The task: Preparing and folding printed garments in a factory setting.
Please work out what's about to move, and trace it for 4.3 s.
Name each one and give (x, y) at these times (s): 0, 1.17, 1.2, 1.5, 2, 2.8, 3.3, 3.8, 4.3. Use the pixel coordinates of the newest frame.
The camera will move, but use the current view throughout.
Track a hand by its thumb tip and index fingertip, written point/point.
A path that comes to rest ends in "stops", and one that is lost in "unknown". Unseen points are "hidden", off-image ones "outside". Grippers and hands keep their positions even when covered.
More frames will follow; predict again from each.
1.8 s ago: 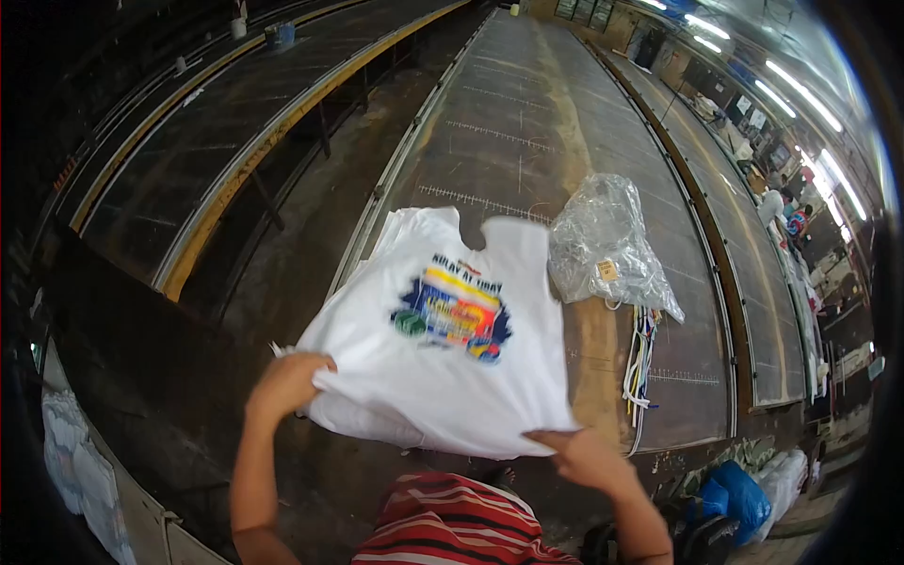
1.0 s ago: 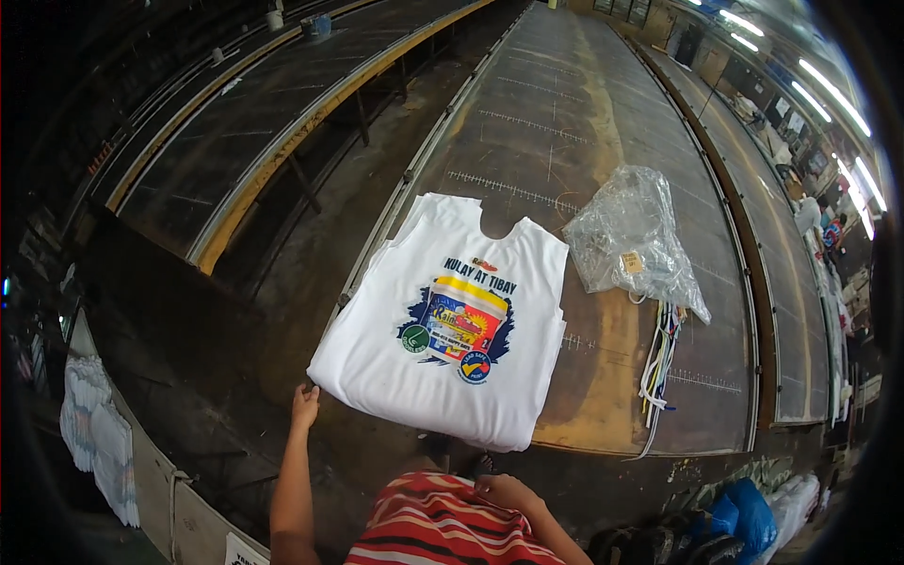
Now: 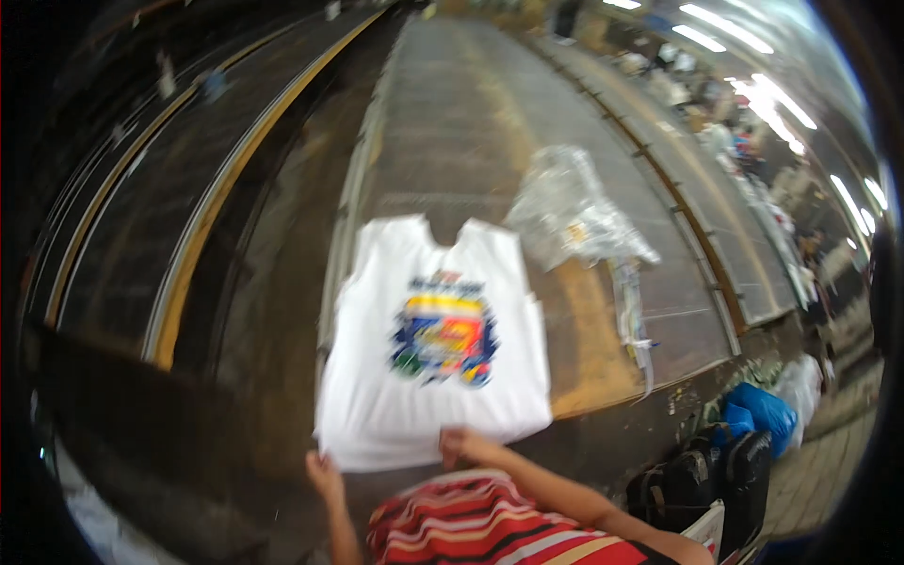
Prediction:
left hand: (327, 455)/(320, 455) (352, 465)/(357, 469) (341, 459)/(348, 463) (330, 447)/(337, 449) (368, 473)/(368, 479) (326, 456)/(332, 458) (338, 444)/(345, 448) (367, 458)/(371, 460) (368, 462)/(364, 466)
right hand: (439, 444)/(443, 453) (380, 456)/(373, 425) (381, 459)/(373, 426) (387, 465)/(358, 430) (378, 460)/(370, 444) (382, 463)/(354, 441) (377, 450)/(381, 445) (384, 449)/(392, 449) (387, 443)/(386, 439)

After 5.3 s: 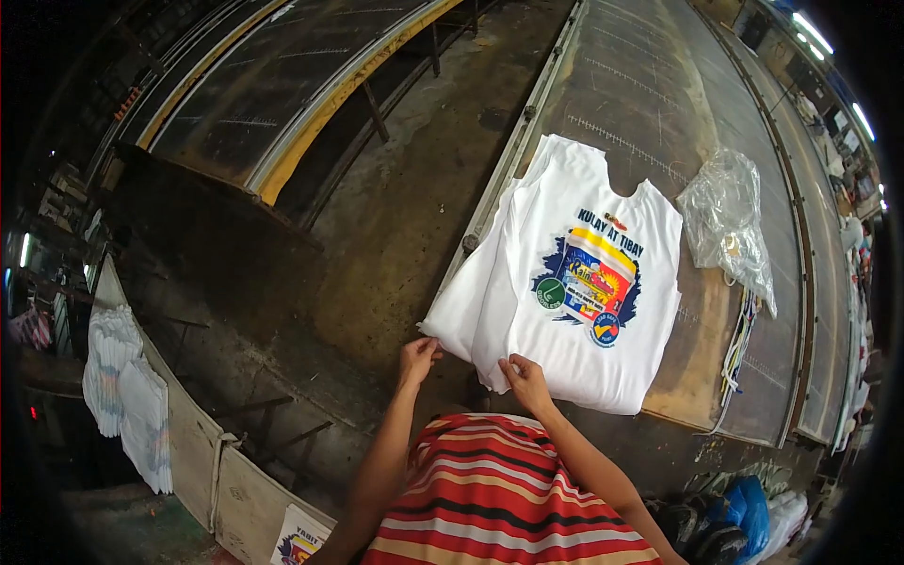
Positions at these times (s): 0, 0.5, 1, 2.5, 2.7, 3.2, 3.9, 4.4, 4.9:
left hand: (434, 337)/(435, 340) (430, 337)/(430, 340) (464, 372)/(465, 372) (441, 352)/(437, 356) (480, 370)/(476, 369) (494, 363)/(491, 354) (436, 341)/(439, 344) (462, 359)/(461, 360) (462, 367)/(456, 365)

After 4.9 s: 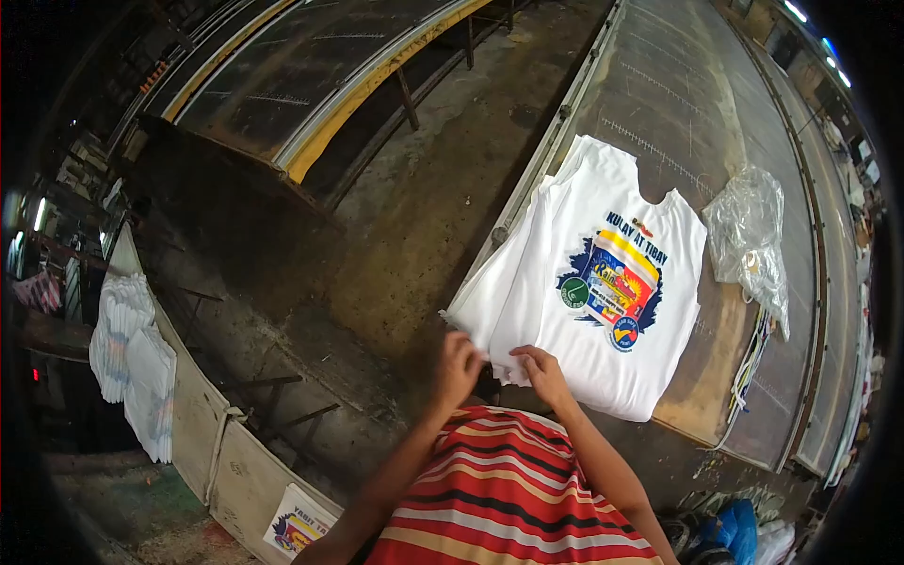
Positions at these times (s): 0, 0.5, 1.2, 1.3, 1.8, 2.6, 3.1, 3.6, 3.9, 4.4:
left hand: (481, 359)/(475, 356) (464, 334)/(458, 338) (464, 335)/(461, 334) (461, 336)/(459, 335) (457, 342)/(450, 348) (458, 332)/(453, 338) (465, 329)/(463, 336) (480, 348)/(481, 351) (462, 335)/(456, 337) (462, 331)/(461, 331)
right hand: (519, 358)/(519, 351) (522, 356)/(525, 352) (522, 361)/(528, 347) (524, 365)/(531, 336) (526, 370)/(524, 337) (516, 359)/(524, 345) (511, 355)/(515, 347) (507, 353)/(512, 353) (513, 352)/(516, 342) (515, 350)/(519, 358)

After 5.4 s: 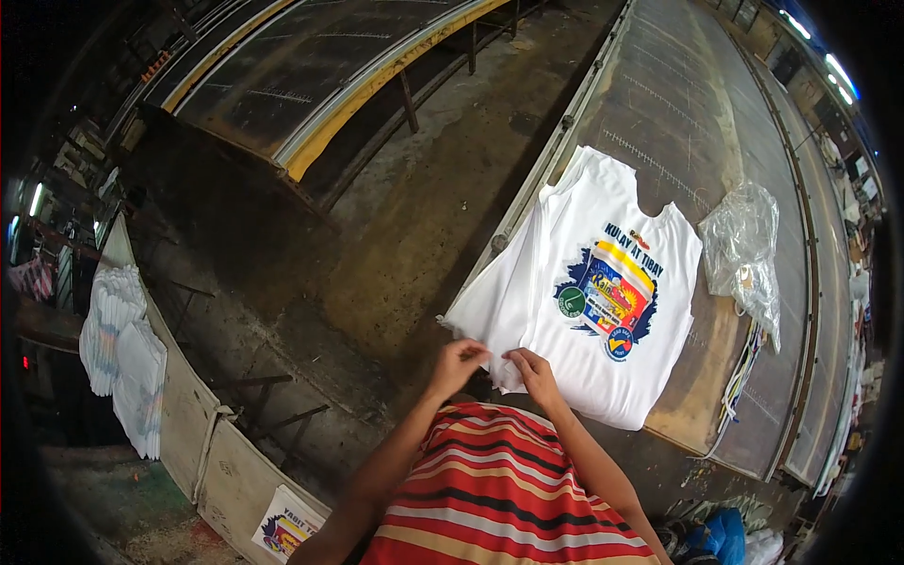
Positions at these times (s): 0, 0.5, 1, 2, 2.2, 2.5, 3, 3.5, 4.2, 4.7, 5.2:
bundle of white printed shirt panels: (607, 294) (607, 294) (607, 296) (607, 295) (608, 294) (602, 296) (602, 294) (640, 235) (629, 235) (588, 243) (223, 282)
left hand: (487, 356)/(484, 353) (471, 354)/(464, 352) (467, 344)/(464, 341) (458, 345)/(451, 347) (506, 376)/(505, 370) (479, 322)/(486, 332) (494, 319)/(509, 330) (556, 151)/(582, 165) (560, 209)/(559, 222) (490, 200)/(507, 212) (147, 366)/(158, 361)
right hand: (513, 358)/(508, 356) (522, 353)/(518, 363) (533, 358)/(530, 367) (521, 358)/(524, 348) (514, 354)/(516, 353) (473, 383)/(473, 374) (557, 382)/(551, 378) (718, 288)/(721, 289) (673, 323)/(653, 322) (721, 229)/(713, 211) (427, 109)/(437, 86)

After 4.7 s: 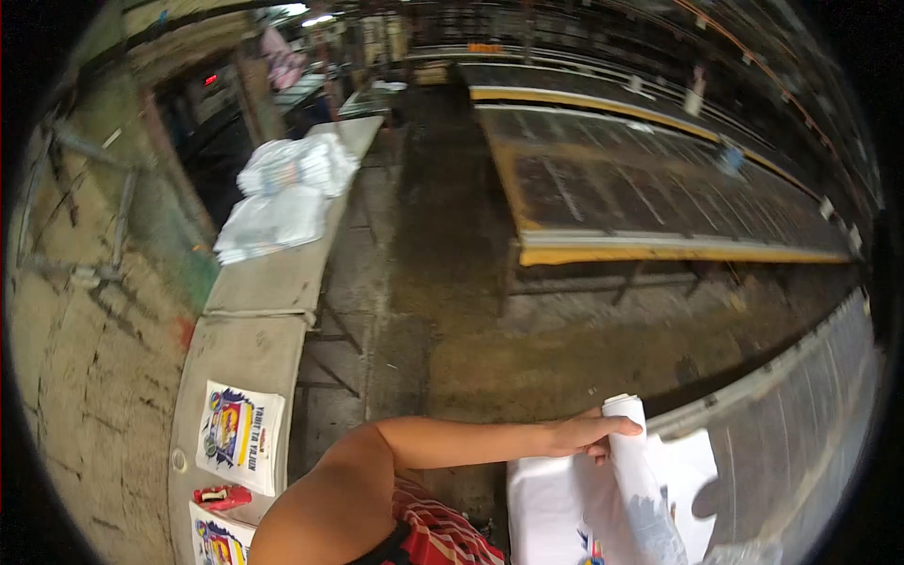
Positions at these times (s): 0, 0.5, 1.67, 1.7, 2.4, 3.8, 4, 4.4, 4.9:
bundle of white printed shirt panels: (647, 494) (443, 286) (269, 215) (271, 219) (262, 206) hidden hidden hidden hidden
left hand: (635, 426)/(633, 438) (331, 251)/(339, 258) (226, 251)/(228, 257) (242, 258)/(243, 265) (277, 215)/(284, 229) (480, 506)/(489, 514) (559, 504)/(581, 509) (613, 456)/(637, 439) (619, 444)/(638, 432)
right hand: (722, 554)/(731, 539) (655, 339)/(671, 325) (297, 234)/(299, 242) (300, 240)/(302, 249) (294, 179)/(298, 181) (275, 341)/(273, 343) (262, 382)/(260, 386) (217, 499)/(232, 492) outside

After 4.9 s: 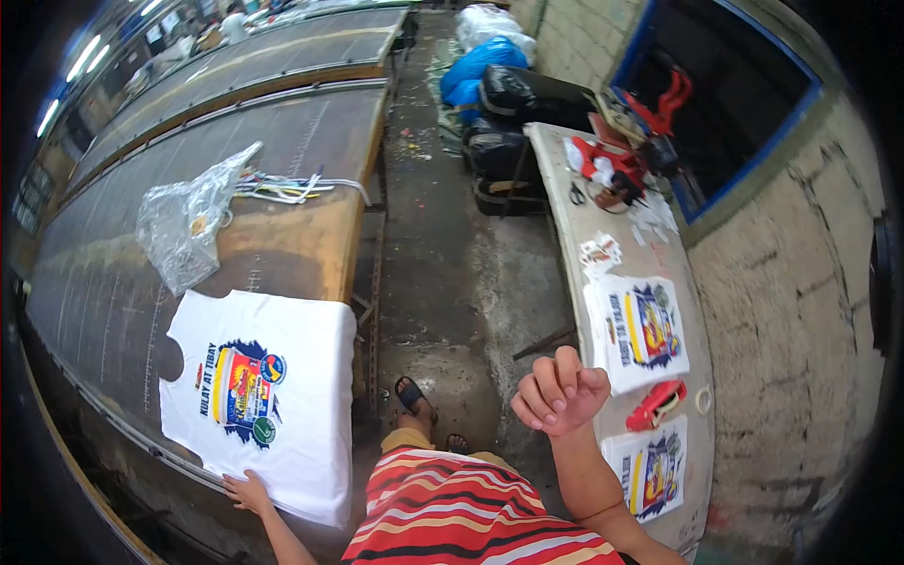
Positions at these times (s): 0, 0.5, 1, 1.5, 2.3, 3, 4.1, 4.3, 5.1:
left hand: (244, 475)/(226, 476) (238, 476)/(229, 475) (276, 267)/(263, 249) (316, 245)/(311, 219) (303, 243)/(293, 231) (297, 254)/(288, 236) (263, 474)/(245, 482) (270, 473)/(251, 479) (248, 468)/(228, 483)
right hand: (591, 371)/(575, 393) (356, 238)/(352, 258) (311, 236)/(313, 254) (346, 221)/(348, 236) (329, 225)/(331, 237) (317, 242)/(321, 249) (316, 310)/(308, 286) (308, 327)/(307, 301) (319, 325)/(322, 311)

